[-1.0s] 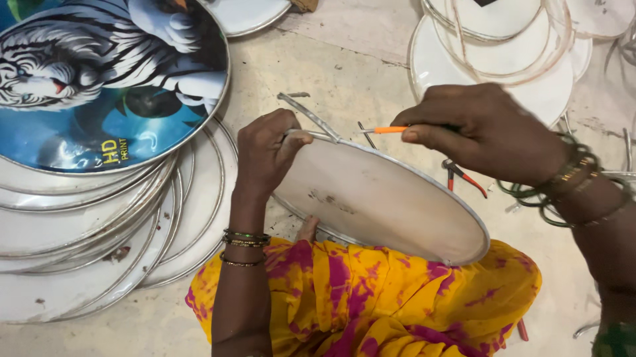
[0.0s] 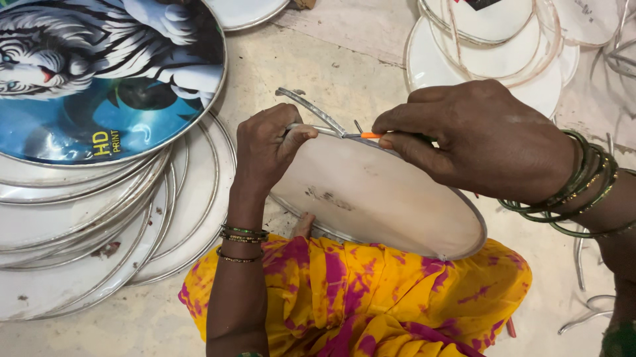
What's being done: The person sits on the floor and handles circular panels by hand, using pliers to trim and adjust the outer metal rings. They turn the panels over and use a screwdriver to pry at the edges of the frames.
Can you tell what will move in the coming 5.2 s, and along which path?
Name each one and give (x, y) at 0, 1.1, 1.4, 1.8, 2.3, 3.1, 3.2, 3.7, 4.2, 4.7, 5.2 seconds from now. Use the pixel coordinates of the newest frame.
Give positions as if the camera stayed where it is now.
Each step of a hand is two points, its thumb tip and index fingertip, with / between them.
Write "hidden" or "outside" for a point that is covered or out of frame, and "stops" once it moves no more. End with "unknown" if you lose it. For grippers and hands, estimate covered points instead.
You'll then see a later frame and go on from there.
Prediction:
orange and green screwdriver: (380, 136) (377, 134) (373, 140) (351, 130) (374, 141) (363, 137) (360, 137) (365, 136) (358, 133) (342, 139) (339, 127)
left hand: (320, 127)/(292, 133) (320, 130)/(295, 132) (316, 134)/(294, 134) (320, 135)/(294, 137) (322, 138)/(286, 136) (326, 134)/(288, 138) (326, 133)/(296, 130) (325, 141)/(296, 137) (318, 135)/(293, 130) (308, 131)/(287, 130) (314, 132)/(292, 130)
right hand: (389, 148)/(383, 133) (386, 137)/(373, 138) (386, 140)/(369, 143) (359, 127)/(349, 140) (386, 153)/(375, 132) (375, 149)/(372, 135) (369, 154)/(368, 135) (370, 145)/(371, 136) (363, 137)/(359, 138) (349, 141)/(342, 151) (348, 133)/(350, 127)

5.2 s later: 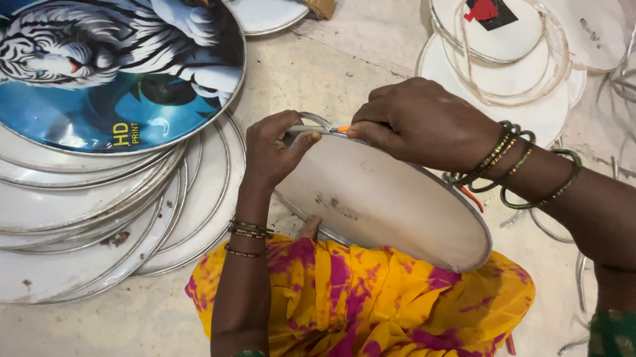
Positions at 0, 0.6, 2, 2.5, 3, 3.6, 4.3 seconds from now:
translucent round panel with metal rim: (380, 201) (380, 210) (379, 173) (376, 183) (383, 200) (378, 214) (374, 180)
orange and green screwdriver: (351, 129) (334, 140) (334, 125) (346, 122) (347, 128) (329, 138) (357, 139)
left hand: (324, 134)/(303, 131) (328, 147)/(301, 138) (322, 128)/(296, 113) (328, 137)/(306, 121) (336, 153)/(307, 137) (325, 149)/(297, 140) (330, 146)/(292, 146)
right hand: (359, 134)/(360, 130) (338, 145)/(331, 150) (326, 133)/(337, 132) (351, 140)/(365, 128) (349, 132)/(376, 140) (332, 138)/(333, 156) (364, 144)/(396, 129)

